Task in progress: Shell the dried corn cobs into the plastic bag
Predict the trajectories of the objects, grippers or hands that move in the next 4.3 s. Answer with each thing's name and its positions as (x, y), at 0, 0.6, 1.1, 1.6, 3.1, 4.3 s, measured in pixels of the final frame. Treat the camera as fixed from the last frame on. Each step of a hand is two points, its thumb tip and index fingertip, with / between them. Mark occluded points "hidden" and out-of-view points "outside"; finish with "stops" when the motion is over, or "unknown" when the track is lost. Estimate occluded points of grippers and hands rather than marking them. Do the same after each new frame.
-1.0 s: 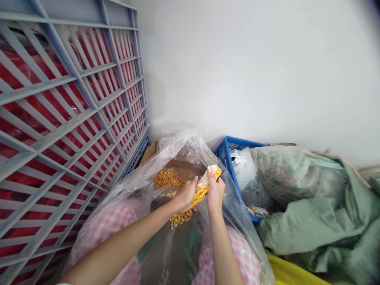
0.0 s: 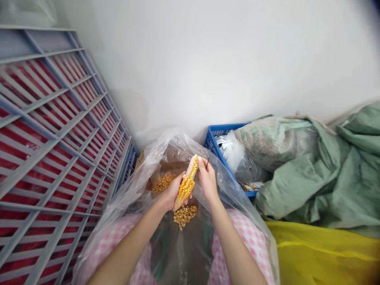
right hand: (200, 159)/(195, 161) (207, 158)/(201, 171) (209, 157)/(203, 173) (211, 156)/(197, 158) (195, 160)/(194, 158) (194, 159)/(192, 157)

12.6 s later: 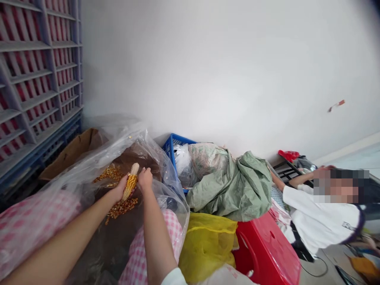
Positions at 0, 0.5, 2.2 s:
partly shelled dried corn cob: (131, 181) (137, 165) (134, 167)
left hand: (131, 175)/(137, 181) (136, 158)/(141, 164) (136, 154)/(140, 165)

